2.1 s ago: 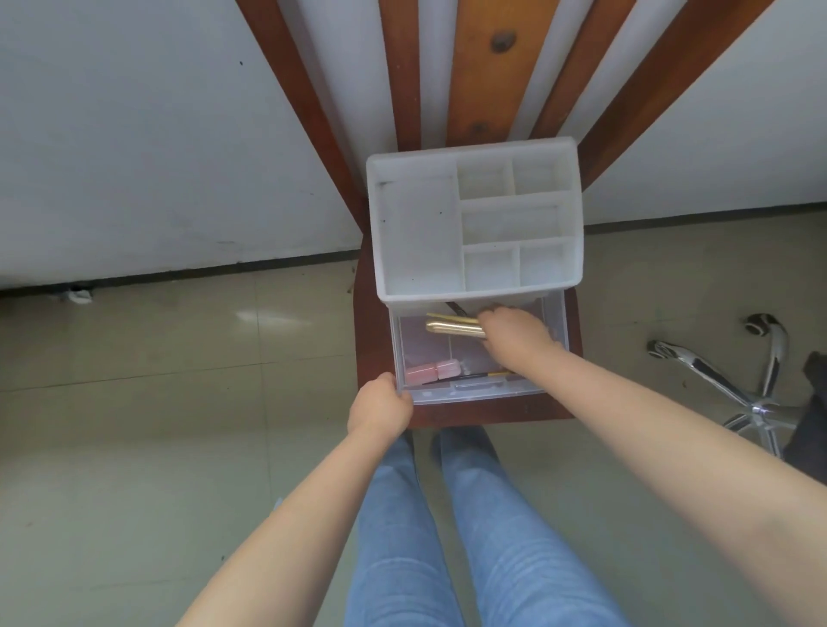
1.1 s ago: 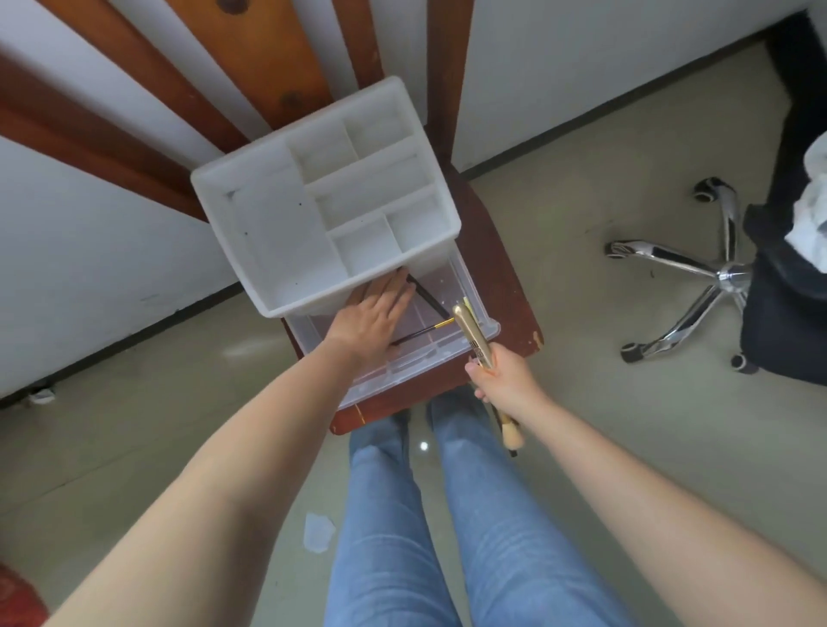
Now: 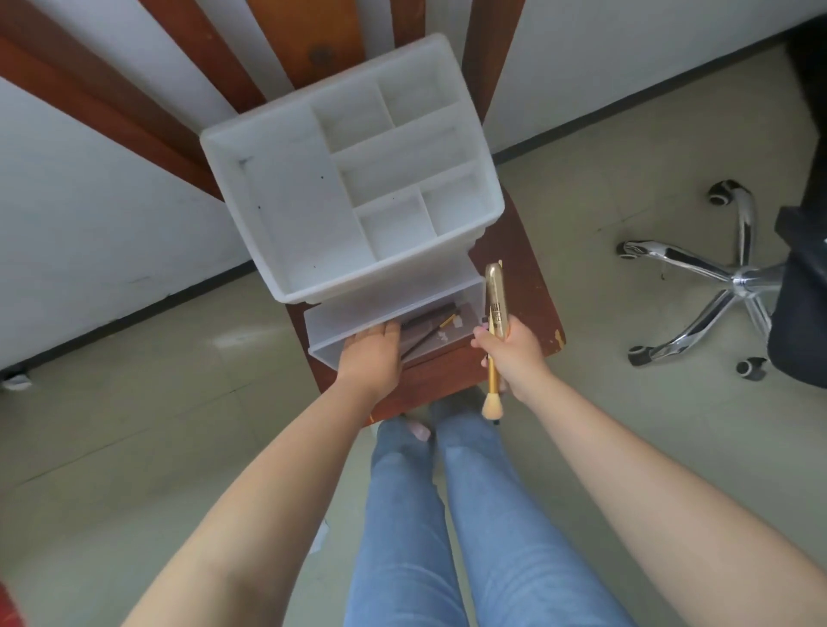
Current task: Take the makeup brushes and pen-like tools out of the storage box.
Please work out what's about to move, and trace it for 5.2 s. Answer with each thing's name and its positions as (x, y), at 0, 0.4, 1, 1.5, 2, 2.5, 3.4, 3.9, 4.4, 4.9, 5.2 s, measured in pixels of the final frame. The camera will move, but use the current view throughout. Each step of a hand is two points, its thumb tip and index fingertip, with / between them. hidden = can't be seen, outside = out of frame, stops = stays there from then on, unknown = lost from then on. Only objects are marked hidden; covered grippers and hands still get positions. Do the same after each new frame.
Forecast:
bunch of gold and yellow makeup brushes: (496, 336) (485, 387) (491, 336) (479, 318) (528, 356) (569, 335) (457, 281) (405, 459) (430, 409) (433, 428) (366, 540)
clear plastic drawer: (395, 317) (395, 318) (397, 316) (397, 316) (415, 343) (429, 367) (382, 289) hidden hidden hidden hidden
black pencil and thin orange-tipped brush: (424, 330) (424, 330) (432, 356) (356, 388) (383, 435) (367, 435) (339, 416) (328, 532) (397, 439) (382, 460) outside
pink lip gloss tube: (417, 429) (417, 429) (417, 429) (417, 429) (417, 429) (417, 429) (417, 429) (417, 429) (410, 436) (394, 451) (335, 589)
left hand: (390, 350)/(392, 321) (384, 362)/(379, 329) (393, 363)/(396, 349) (342, 391)/(341, 380) (357, 422)/(358, 381) (327, 417)/(331, 369) (311, 408)/(320, 377) (344, 513)/(341, 522) (411, 442)/(400, 443) (394, 452)/(401, 460) (339, 598)/(353, 606)
right hand: (475, 326)/(480, 326) (466, 383)/(469, 384) (485, 345)/(494, 343) (473, 327)/(478, 329) (517, 357)/(519, 364) (550, 332)/(559, 342) (433, 302)/(435, 293) (407, 472)/(411, 465) (430, 417)/(436, 411) (428, 434)/(433, 432) (368, 555)/(376, 539)

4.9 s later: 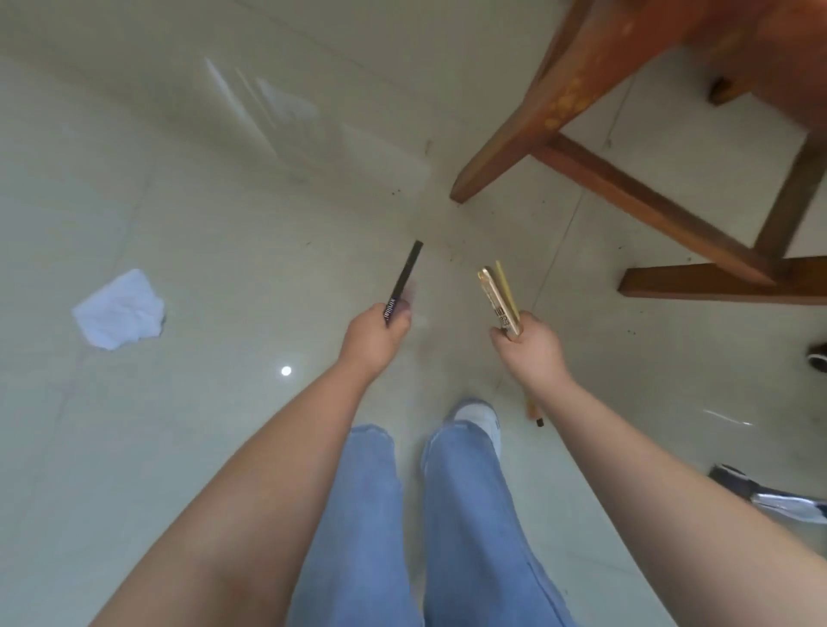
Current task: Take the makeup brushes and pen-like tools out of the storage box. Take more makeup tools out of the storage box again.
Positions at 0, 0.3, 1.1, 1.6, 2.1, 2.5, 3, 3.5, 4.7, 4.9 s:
bunch of gold and yellow makeup brushes: (509, 323) (386, 343) hidden hidden hidden hidden hidden hidden hidden hidden
black pencil and thin orange-tipped brush: (399, 287) (59, 387) hidden hidden hidden hidden hidden hidden hidden hidden
pink lip gloss tube: (403, 305) (95, 405) hidden hidden hidden hidden hidden hidden hidden hidden
left hand: (407, 305)/(398, 329) (64, 459)/(90, 529) unknown
right hand: (494, 324)/(497, 330) (354, 395)/(401, 375) unknown

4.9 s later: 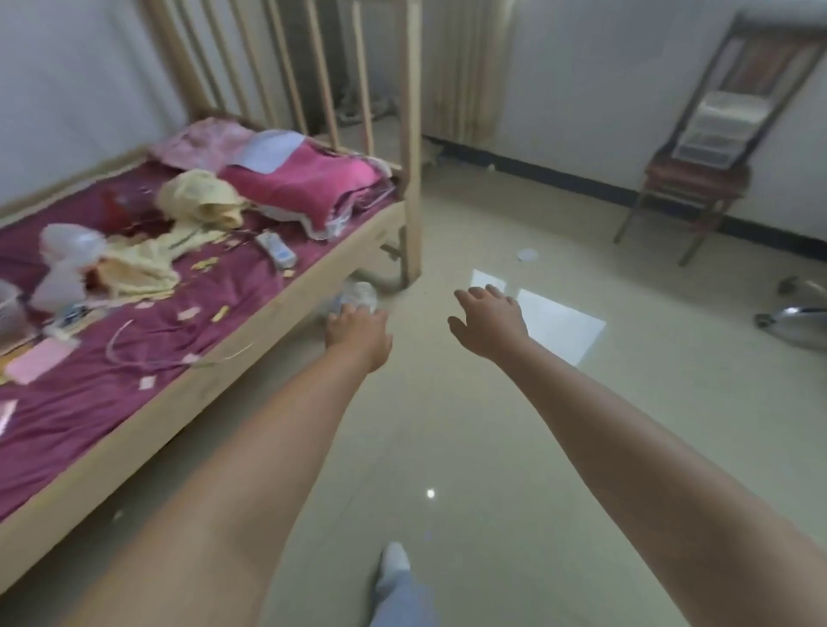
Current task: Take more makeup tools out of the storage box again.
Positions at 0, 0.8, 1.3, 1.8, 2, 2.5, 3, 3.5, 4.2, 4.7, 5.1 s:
left hand: (386, 330)/(377, 314) (611, 135)/(605, 130) (675, 81)/(672, 78) (710, 69)/(709, 66) (716, 86)/(715, 84) (705, 119)/(706, 122) stops
right hand: (451, 316)/(458, 296) (649, 138)/(666, 132) (702, 81)/(716, 78) (735, 82)/(748, 82) (736, 96)/(746, 97) (726, 135)/(722, 139) (725, 142)/(723, 140) (721, 145)/(719, 143) (720, 150)/(724, 156) (701, 152)/(697, 149) (709, 150)/(706, 150)

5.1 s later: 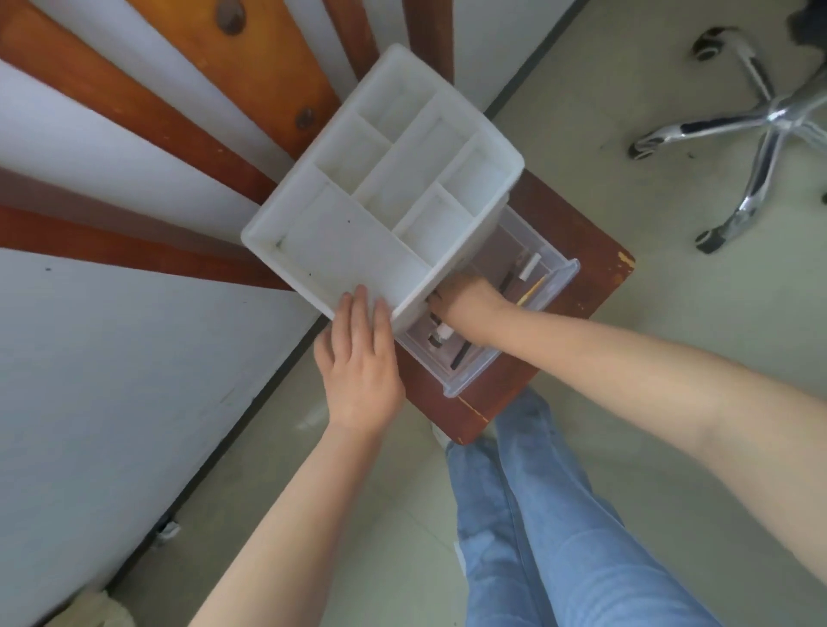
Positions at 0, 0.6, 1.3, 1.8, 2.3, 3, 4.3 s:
bunch of navy, pink and white makeup tubes: (442, 326) (627, 327) (631, 306) (626, 302) (641, 299) (632, 308) (641, 307)
bunch of red and black makeup pencils and concealer: (514, 278) (514, 278) (510, 293) (510, 296) (496, 312) (495, 307) (511, 303)
left hand: (370, 353)/(375, 306) (479, 334)/(438, 275) (479, 331)/(463, 305) (482, 331)/(471, 322) (502, 331)/(474, 318) (491, 326)/(487, 309) (486, 322)/(484, 317)
right hand: (464, 306)/(440, 294) (532, 348)/(551, 334) (534, 341)/(540, 323) (537, 339)/(541, 320) (539, 335)/(546, 317) (529, 335)/(536, 322) (532, 330)/(541, 309)

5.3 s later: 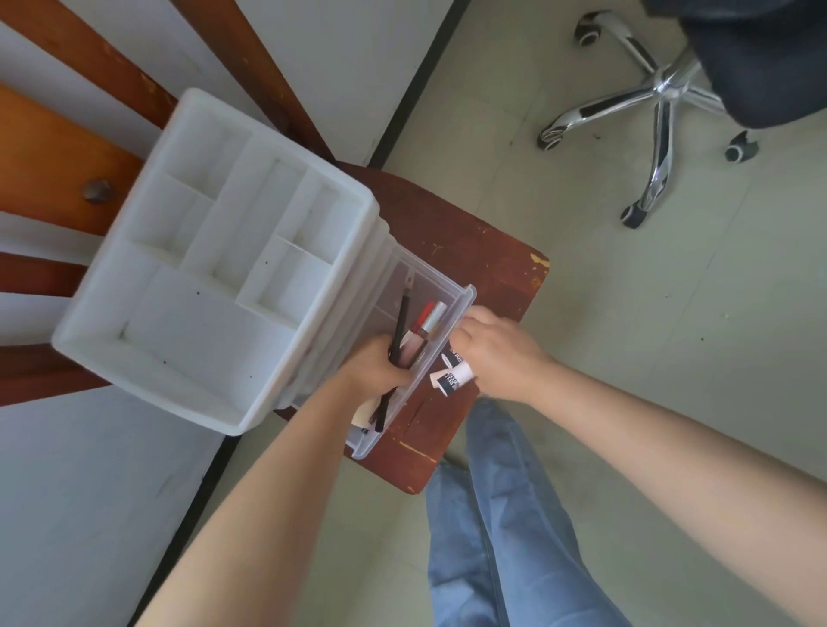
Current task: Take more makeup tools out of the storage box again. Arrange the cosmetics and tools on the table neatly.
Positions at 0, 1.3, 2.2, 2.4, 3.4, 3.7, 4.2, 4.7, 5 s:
clear plastic drawer: (398, 343) (395, 340) (348, 330) (341, 326) hidden hidden hidden hidden hidden
bunch of navy, pink and white makeup tubes: (455, 370) (459, 361) (352, 371) (383, 384) hidden hidden hidden hidden hidden
bunch of red and black makeup pencils and concealer: (401, 349) (402, 349) (283, 490) (283, 480) hidden hidden hidden hidden hidden
left hand: (407, 379)/(398, 368) (410, 381)/(401, 366) (297, 534)/(272, 527) (296, 533)/(274, 526) unknown
right hand: (480, 353)/(457, 342) (506, 378)/(476, 358) (366, 357)/(339, 339) (397, 373)/(380, 356) unknown

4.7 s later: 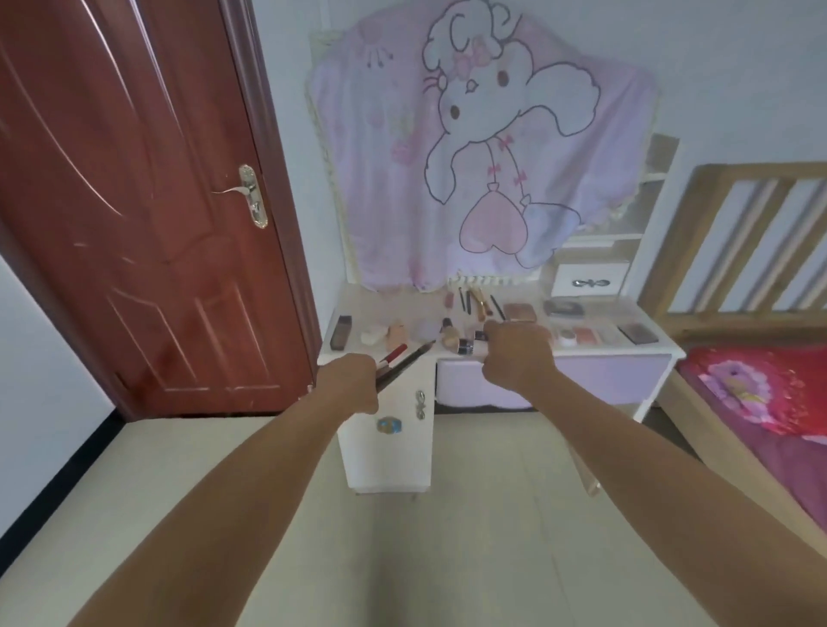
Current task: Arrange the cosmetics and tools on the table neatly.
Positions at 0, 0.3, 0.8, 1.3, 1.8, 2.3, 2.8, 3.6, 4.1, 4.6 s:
bunch of navy, pink and white makeup tubes: (476, 344) (453, 273) (461, 290) stops
bunch of red and black makeup pencils and concealer: (393, 366) (387, 292) (428, 297) (437, 300) stops
dark brown foundation bottle: (340, 336) (340, 336) (340, 336) (340, 336) (340, 336) (341, 333) (338, 301) (312, 291) (345, 305) (342, 320)
black square bottle cap: (344, 321) (344, 321) (344, 321) (344, 321) (344, 321) (344, 321) (354, 297) (398, 248) (362, 286) (355, 302)
left hand: (366, 398)/(367, 381) (382, 309)/(378, 301) (432, 302)/(428, 296) (442, 292)/(426, 295) (425, 288)/(415, 292) (355, 325)/(329, 322) (341, 305)/(338, 302) (312, 293)/(310, 291) (348, 306)/(342, 306) (348, 321)/(336, 319)
right hand: (500, 353)/(490, 337) (458, 288)/(460, 279) (458, 293)/(461, 290) (454, 286)/(459, 284) (449, 296)/(448, 293) (380, 299)/(379, 300) (350, 287)/(353, 293) (394, 243)/(397, 249) (354, 278)/(361, 282) (345, 294)/(352, 291)

